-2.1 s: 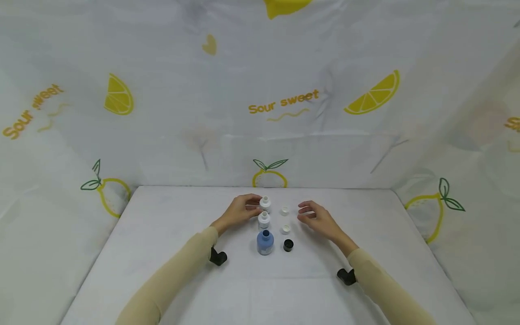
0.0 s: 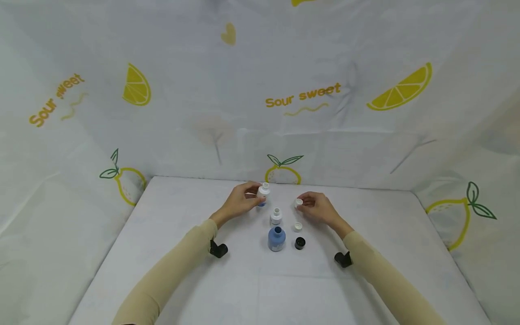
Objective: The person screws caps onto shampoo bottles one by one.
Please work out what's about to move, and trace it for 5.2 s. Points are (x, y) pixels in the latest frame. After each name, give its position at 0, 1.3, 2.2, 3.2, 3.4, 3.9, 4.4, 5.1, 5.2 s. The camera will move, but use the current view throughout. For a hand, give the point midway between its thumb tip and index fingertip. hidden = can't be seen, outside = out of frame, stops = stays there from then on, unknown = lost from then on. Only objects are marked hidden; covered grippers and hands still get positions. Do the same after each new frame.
white bottle cap: (298, 203) (285, 190) stops
left hand: (270, 194) (280, 196) stops
right hand: (304, 204) (289, 192) (290, 190) (288, 191) (288, 190) (287, 191) (288, 192) stops

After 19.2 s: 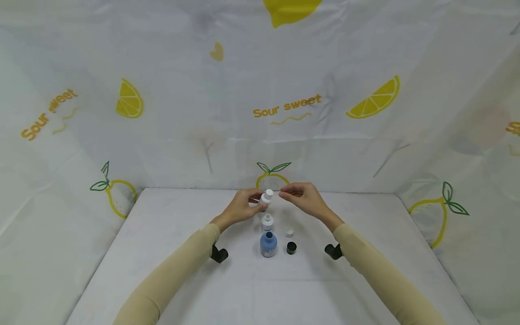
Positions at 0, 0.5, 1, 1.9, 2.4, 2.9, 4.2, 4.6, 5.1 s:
white bottle cap: (289, 233) (289, 233) (289, 233) (289, 233) (289, 233) (289, 231) (280, 213) stops
left hand: (273, 201) (275, 206) (275, 207) (264, 217) (272, 225) stops
right hand: (286, 195) (296, 202) (299, 204) (299, 215) (296, 231) (293, 234) (284, 216) stops

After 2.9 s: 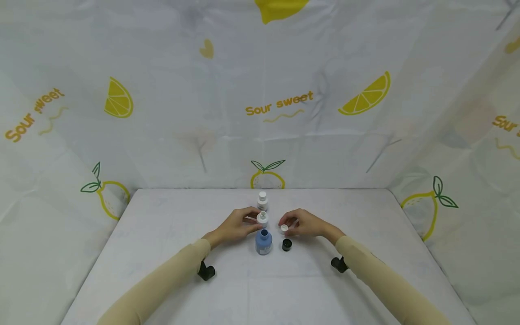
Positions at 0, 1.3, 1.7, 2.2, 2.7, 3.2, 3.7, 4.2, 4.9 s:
white bottle cap: (284, 228) (275, 210) (273, 212) (273, 212) (270, 210) stops
right hand: (288, 232) (279, 214) (277, 216) (275, 216) (276, 212) (273, 214) stops

